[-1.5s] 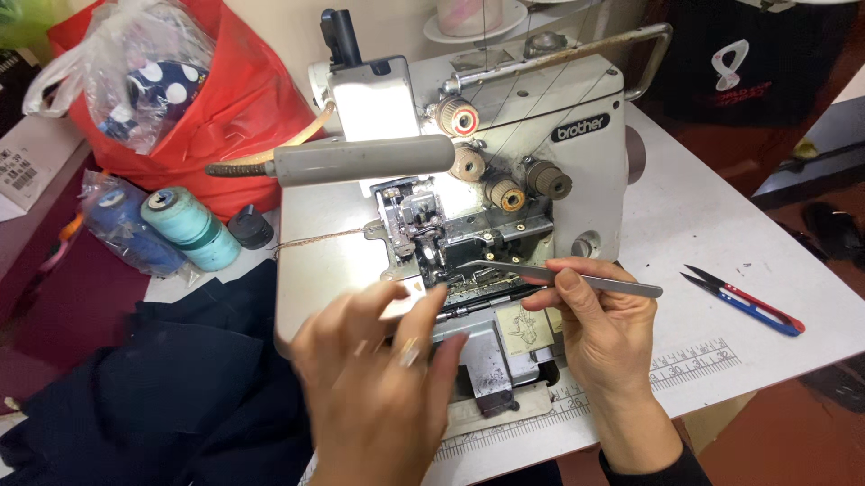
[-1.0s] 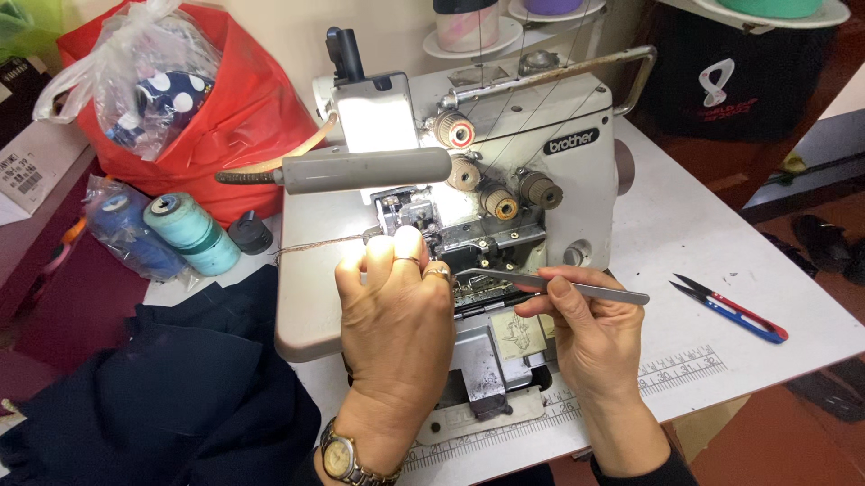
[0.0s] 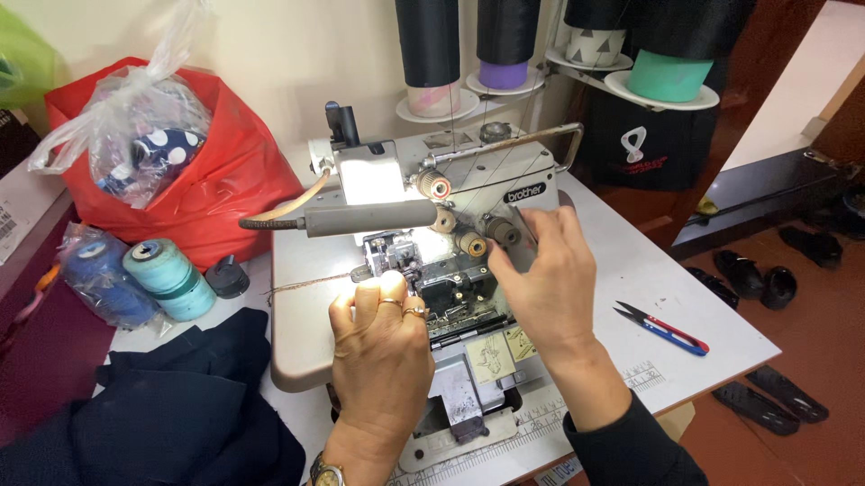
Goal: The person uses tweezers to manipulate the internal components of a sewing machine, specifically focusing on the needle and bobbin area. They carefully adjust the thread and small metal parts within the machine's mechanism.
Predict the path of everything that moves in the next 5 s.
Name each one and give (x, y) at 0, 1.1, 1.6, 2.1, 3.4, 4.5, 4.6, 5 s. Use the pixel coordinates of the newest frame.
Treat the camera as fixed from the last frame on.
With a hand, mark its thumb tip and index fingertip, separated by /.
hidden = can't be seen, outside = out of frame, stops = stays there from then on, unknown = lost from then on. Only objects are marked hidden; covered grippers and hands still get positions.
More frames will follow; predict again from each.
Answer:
metal tweezers: (524, 227) (520, 235) outside (621, 378) (537, 383) (518, 379) stops
thin black thread: (416, 286) (432, 402) (478, 457) (506, 375) (452, 392) (445, 379) (441, 380) (428, 373)
left hand: (403, 305)/(411, 323) (429, 407)/(419, 414) (467, 467)/(463, 467) (477, 419)/(492, 357) (442, 399)/(442, 395) (442, 394)/(443, 377) (439, 389)/(436, 387) (421, 382)/(422, 392)
right hand: (495, 243)/(518, 217) (489, 239)/(509, 223) (481, 460)/(457, 429) (519, 384)/(516, 373) (464, 427)/(441, 345) (451, 384)/(445, 386) (448, 385)/(445, 389) (446, 388)/(429, 358)

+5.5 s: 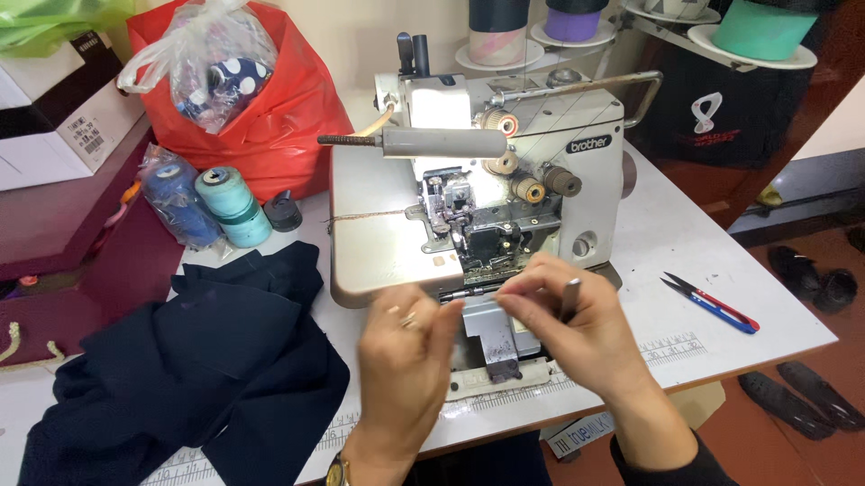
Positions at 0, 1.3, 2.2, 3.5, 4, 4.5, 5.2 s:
metal tweezers: (569, 300) (609, 267) (593, 251) (562, 242) (612, 252) (539, 253) (537, 254)
sewing machine swing-out cloth plate: (378, 223) (377, 222) (327, 217) (291, 207) stops
thin black thread: (480, 297) (529, 256) (511, 247) (463, 232) (443, 228) stops
left hand: (456, 304)/(433, 344) (440, 293)/(315, 258) (365, 284)/(299, 236) (450, 233)/(446, 244) (435, 225)/(422, 244) (435, 229)/(415, 247) (438, 232)/(400, 253)
right hand: (501, 298)/(500, 303) (539, 261)/(539, 269) (522, 246)/(521, 259) (504, 232)/(481, 241) (658, 225)/(583, 246) (501, 264)/(496, 243) (501, 260)/(491, 249)

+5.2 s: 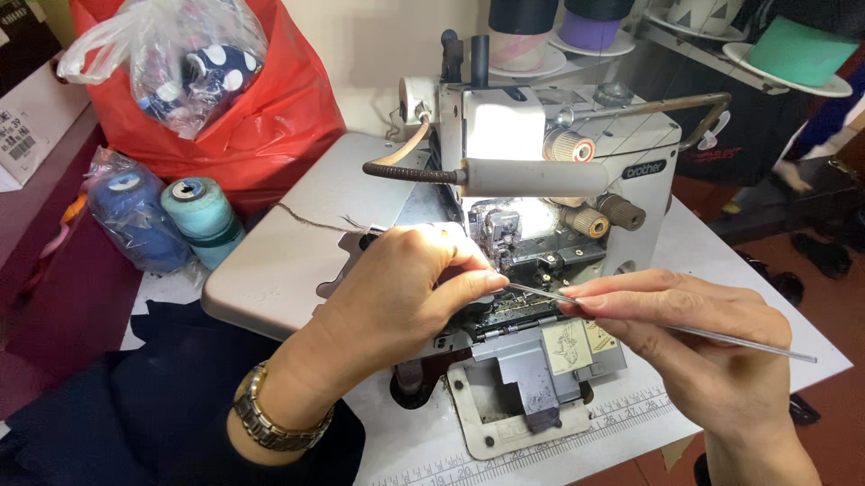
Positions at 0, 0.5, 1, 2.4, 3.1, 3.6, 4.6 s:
metal tweezers: (658, 323) (633, 293) (595, 275) (566, 282) (604, 276) (491, 309) (477, 273)
thin black thread: (510, 282) (461, 253) (450, 253) (432, 250) (423, 248) (409, 246) (400, 252)
left hand: (502, 279)/(452, 304) (408, 225)/(381, 256) (380, 238)/(345, 247) (371, 245)/(354, 253) (378, 246)/(371, 259) (373, 241)/(375, 252) (356, 251)/(371, 256)
right hand: (602, 325)/(589, 311) (595, 298)/(581, 285) (559, 275)/(552, 263) (543, 270)/(531, 260) (606, 275)/(610, 259) (481, 321)/(445, 303) (438, 275)/(421, 265)

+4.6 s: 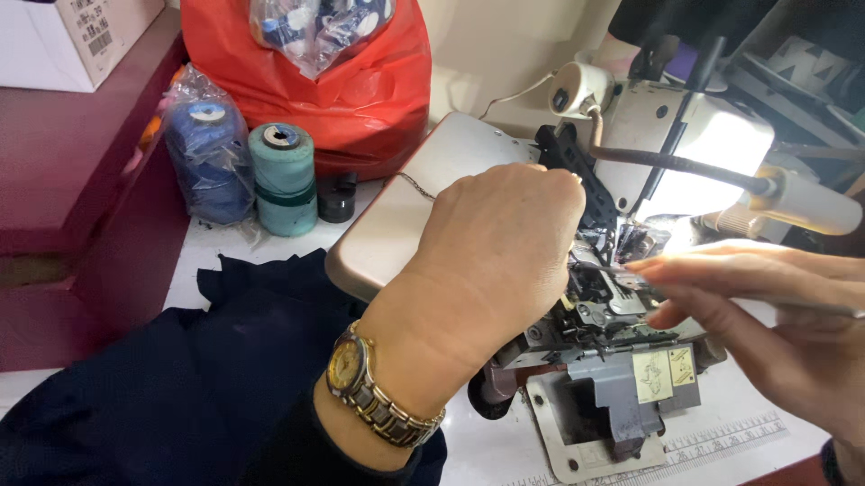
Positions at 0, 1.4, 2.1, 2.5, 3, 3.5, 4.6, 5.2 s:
metal tweezers: (743, 296) (713, 267) (766, 367) (754, 352) (766, 350) (739, 351) (736, 336) (736, 342)
left hand: (517, 242)/(538, 251) (522, 241)/(534, 246) (554, 239)/(535, 249) (546, 262)/(532, 254) (556, 272)/(512, 284) (554, 273)/(527, 267) (562, 276)/(532, 272) (564, 270)/(543, 262)
right hand: (666, 288)/(644, 273) (654, 271)/(638, 267) (757, 360)/(758, 345) (743, 353)/(739, 333) (745, 344)/(745, 324) (720, 347)/(719, 330) (742, 334)/(727, 320) (751, 341)/(737, 327)

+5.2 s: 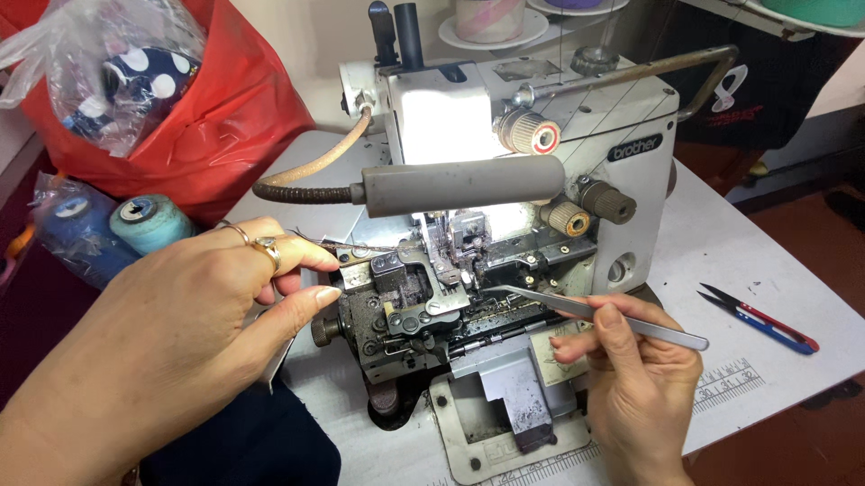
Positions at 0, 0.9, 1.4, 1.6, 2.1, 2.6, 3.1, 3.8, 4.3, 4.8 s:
metal tweezers: (595, 315) (673, 341) (572, 351) (557, 336) (575, 312) (613, 319) (472, 324) (528, 293) (546, 291) (565, 293)
left hand: (322, 297)/(329, 286) (320, 299)/(332, 284) (329, 303)/(327, 294) (332, 303)/(328, 294) (333, 299)/(330, 297) (330, 287)/(266, 329) (317, 294)/(305, 300) (341, 280)/(354, 275) (392, 286)/(385, 287) (384, 279)/(349, 295)
right hand: (607, 311)/(597, 297) (664, 324)/(654, 318) (540, 355)/(534, 329) (526, 339)/(517, 312) (556, 309)/(546, 294) (605, 302)/(597, 291) (444, 325)/(423, 298) (504, 278)/(504, 266) (537, 284)/(538, 269) (556, 279)/(550, 266)

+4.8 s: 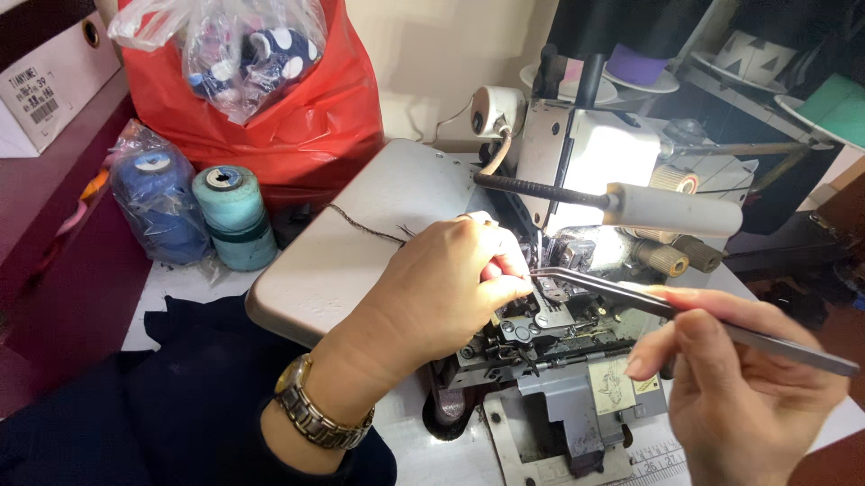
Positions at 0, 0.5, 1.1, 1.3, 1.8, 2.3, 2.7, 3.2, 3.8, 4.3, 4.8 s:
metal tweezers: (696, 320) (690, 336) (703, 320) (702, 320) outside (732, 316) (708, 307) (722, 301) (716, 306) (724, 290) (722, 312)
thin black thread: (532, 277) (530, 278) (559, 276) (552, 274) (536, 283) (510, 285) (501, 284) (498, 282) (498, 280) (492, 282) (488, 286)
left hand: (509, 284)/(482, 294) (530, 279)/(497, 294) (556, 287)/(552, 291) (546, 278)/(537, 294) (527, 282)/(497, 300) (496, 287)/(482, 307) (471, 281)/(436, 277) (457, 282)/(436, 266) (463, 279)/(434, 268) (453, 286)/(426, 258) (453, 283)/(425, 265)
right hand: (690, 307)/(680, 295) (665, 319)/(661, 301) (712, 312)/(692, 295) (717, 315)/(693, 296) outside (720, 239)/(690, 227) (708, 238)/(698, 239) (706, 234)/(704, 235) (704, 235)/(700, 246) (693, 221)/(691, 228) (687, 235)/(687, 233)

